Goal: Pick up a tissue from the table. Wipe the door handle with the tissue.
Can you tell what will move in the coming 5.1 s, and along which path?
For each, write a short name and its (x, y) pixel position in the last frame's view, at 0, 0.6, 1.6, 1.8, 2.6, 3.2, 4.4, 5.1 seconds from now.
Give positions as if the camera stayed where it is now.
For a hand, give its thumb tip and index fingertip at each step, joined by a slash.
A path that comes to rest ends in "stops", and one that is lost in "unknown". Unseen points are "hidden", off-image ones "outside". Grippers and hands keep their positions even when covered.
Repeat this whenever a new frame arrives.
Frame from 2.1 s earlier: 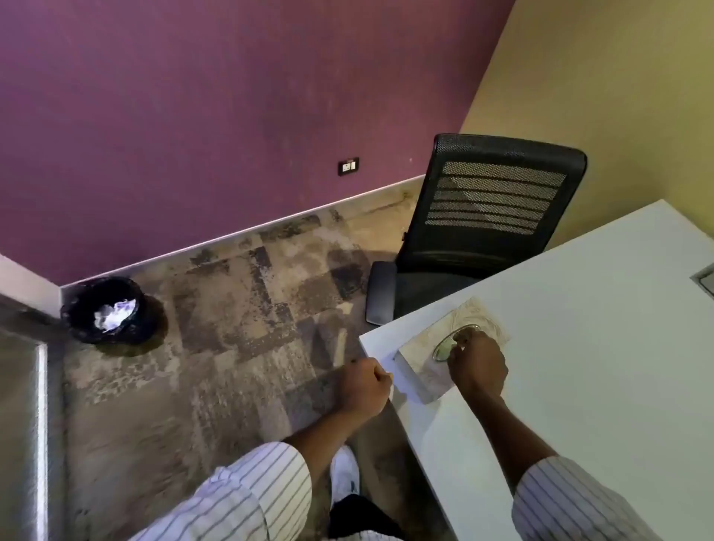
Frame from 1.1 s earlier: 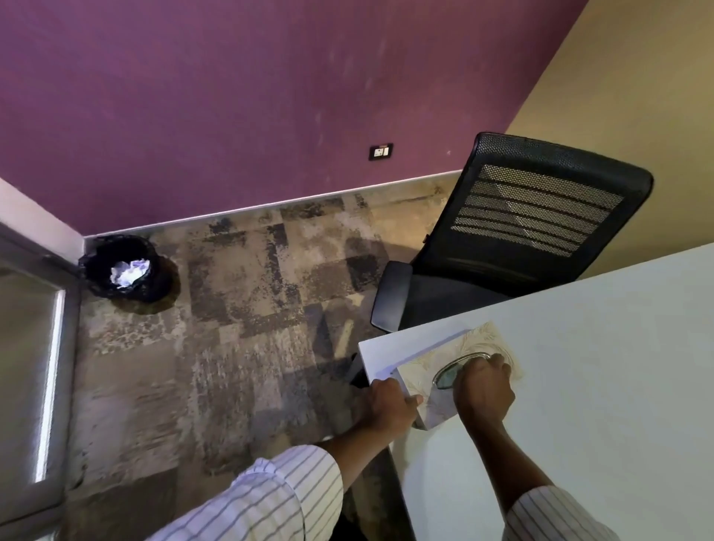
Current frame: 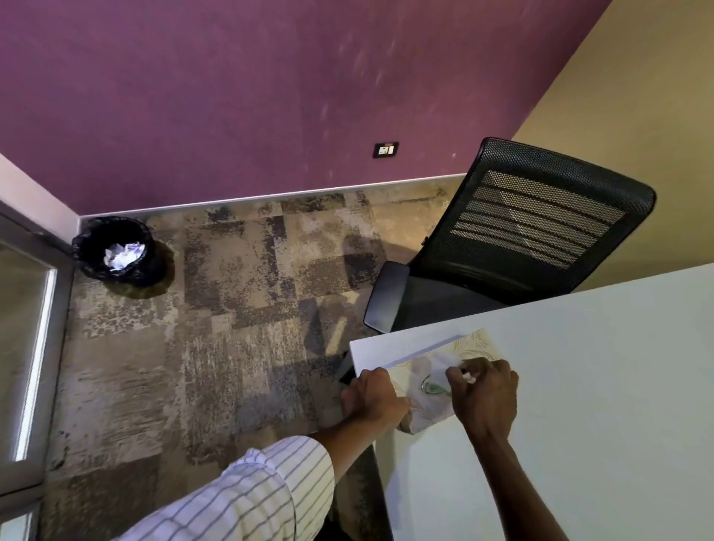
white paper tissue: (437, 375) (297, 344) outside outside hidden hidden hidden hidden
left hand: (413, 401)/(391, 387) (268, 337)/(300, 358) outside outside unknown
right hand: (455, 370)/(460, 375) (312, 343)/(306, 350) outside outside unknown

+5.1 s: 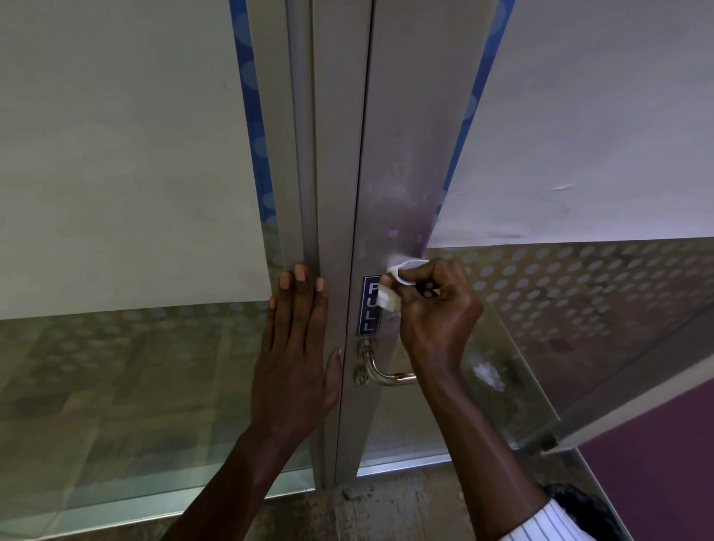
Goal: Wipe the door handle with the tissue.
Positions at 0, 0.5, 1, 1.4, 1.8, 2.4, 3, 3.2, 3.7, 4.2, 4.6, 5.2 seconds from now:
white paper tissue: (396, 281) (399, 279) (400, 288) (401, 289) (392, 317) (402, 283) (404, 268) (393, 309) (397, 291) (400, 291) (395, 312) (396, 310)
right hand: (396, 280)/(407, 283) (398, 275)/(406, 276) (402, 289)/(406, 290) (412, 299)/(408, 295) (404, 327)/(398, 317) (409, 287)/(410, 286) (414, 265)/(418, 269) (403, 314)/(400, 312) (406, 296)/(406, 296) (408, 290)/(412, 293) (404, 318)/(400, 315) (405, 319)/(403, 313)

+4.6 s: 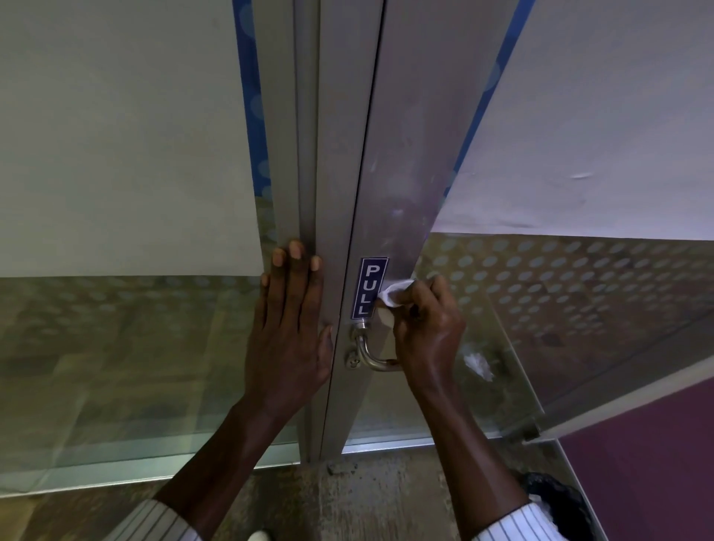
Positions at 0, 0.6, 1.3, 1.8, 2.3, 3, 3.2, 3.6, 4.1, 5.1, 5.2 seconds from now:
white paper tissue: (392, 297) (393, 295) (415, 287) (461, 330) (408, 363) (425, 356) (383, 367) (391, 361) (421, 353) (423, 344) (431, 338)
right hand: (401, 304)/(397, 300) (402, 304)/(400, 299) (411, 284)/(427, 284) (461, 344)/(472, 353) (405, 386)/(404, 365) (461, 376)/(430, 349) (422, 378)/(391, 352) (415, 369)/(398, 352) (444, 372)/(423, 344) (430, 376)/(430, 338) (432, 360)/(440, 332)

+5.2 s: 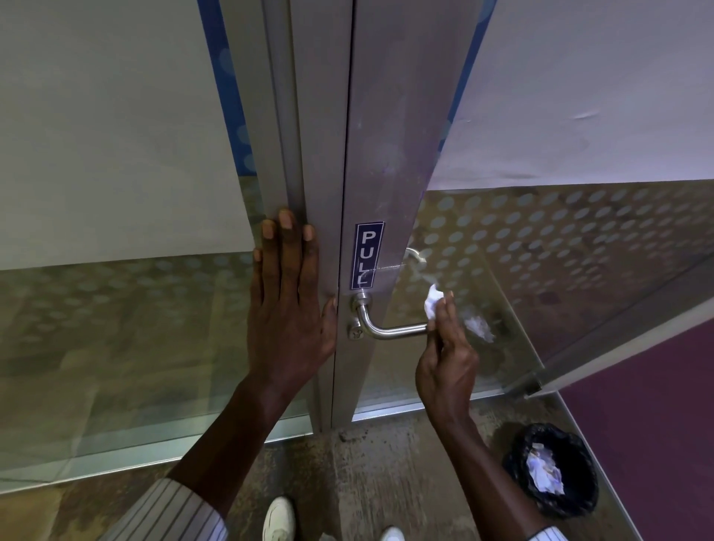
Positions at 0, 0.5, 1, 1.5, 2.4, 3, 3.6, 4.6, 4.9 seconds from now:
white paper tissue: (433, 302) (421, 329) (363, 335) (440, 313) (382, 320) (373, 321) (424, 320) (402, 332) (437, 305)
right hand: (434, 324)/(441, 296) (425, 335)/(420, 318) (383, 330)/(355, 318) (438, 330)/(436, 303) (409, 357)/(380, 327) (398, 349)/(376, 325) (448, 337)/(431, 306) (403, 337)/(402, 329) (439, 319)/(447, 298)

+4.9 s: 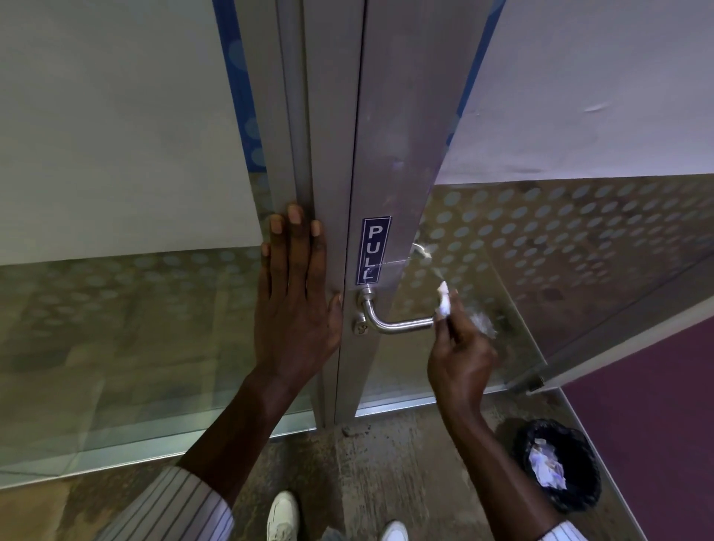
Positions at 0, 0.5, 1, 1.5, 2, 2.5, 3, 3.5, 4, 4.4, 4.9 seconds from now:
white paper tissue: (443, 300) (364, 314) (432, 317) (438, 313) (396, 319) (445, 303) (359, 325) (428, 313) (415, 322) (377, 345) (424, 486)
left hand: (337, 285)/(304, 222) (339, 281)/(301, 223) (334, 281)/(301, 221) (335, 284)/(304, 222) (342, 282)/(303, 222) (337, 285)/(303, 223) (340, 291)/(304, 223) (335, 294)/(305, 223) (335, 290)/(304, 224) (347, 308)/(314, 240) (436, 459)/(431, 447)
right hand: (445, 314)/(452, 293) (393, 342)/(367, 313) (454, 343)/(442, 308) (444, 310)/(439, 302) (402, 329)/(388, 315) (439, 321)/(449, 297) (387, 355)/(379, 306) (443, 340)/(439, 304) (416, 330)/(415, 314) (379, 347)/(369, 341) (434, 493)/(433, 488)

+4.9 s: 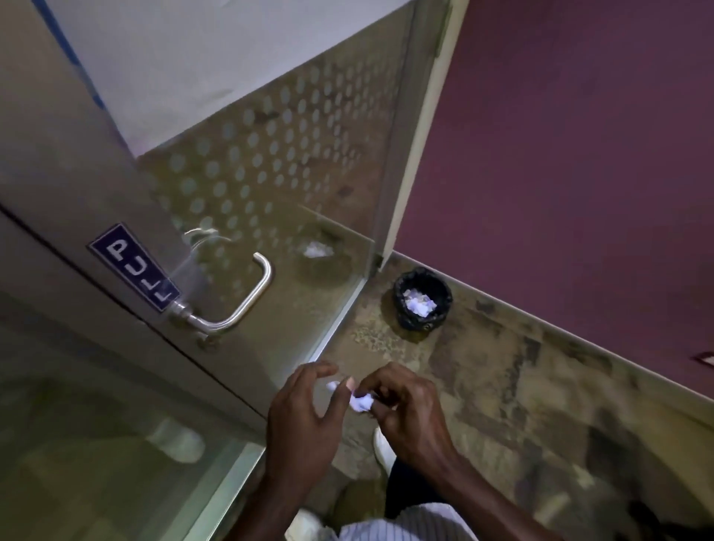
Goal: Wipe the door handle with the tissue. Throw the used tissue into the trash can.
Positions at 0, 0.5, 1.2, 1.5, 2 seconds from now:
white paper tissue: (357, 399) (417, 350) (459, 287) (460, 284) (447, 273)
left hand: (347, 376)/(339, 371) (409, 351)/(409, 347) (456, 289)/(453, 282) (433, 300)/(436, 296) (413, 299)/(406, 302)
right hand: (366, 396)/(362, 394) (414, 346)/(413, 337) (457, 293)/(459, 288) (464, 287)/(462, 284) (456, 273)/(453, 272)

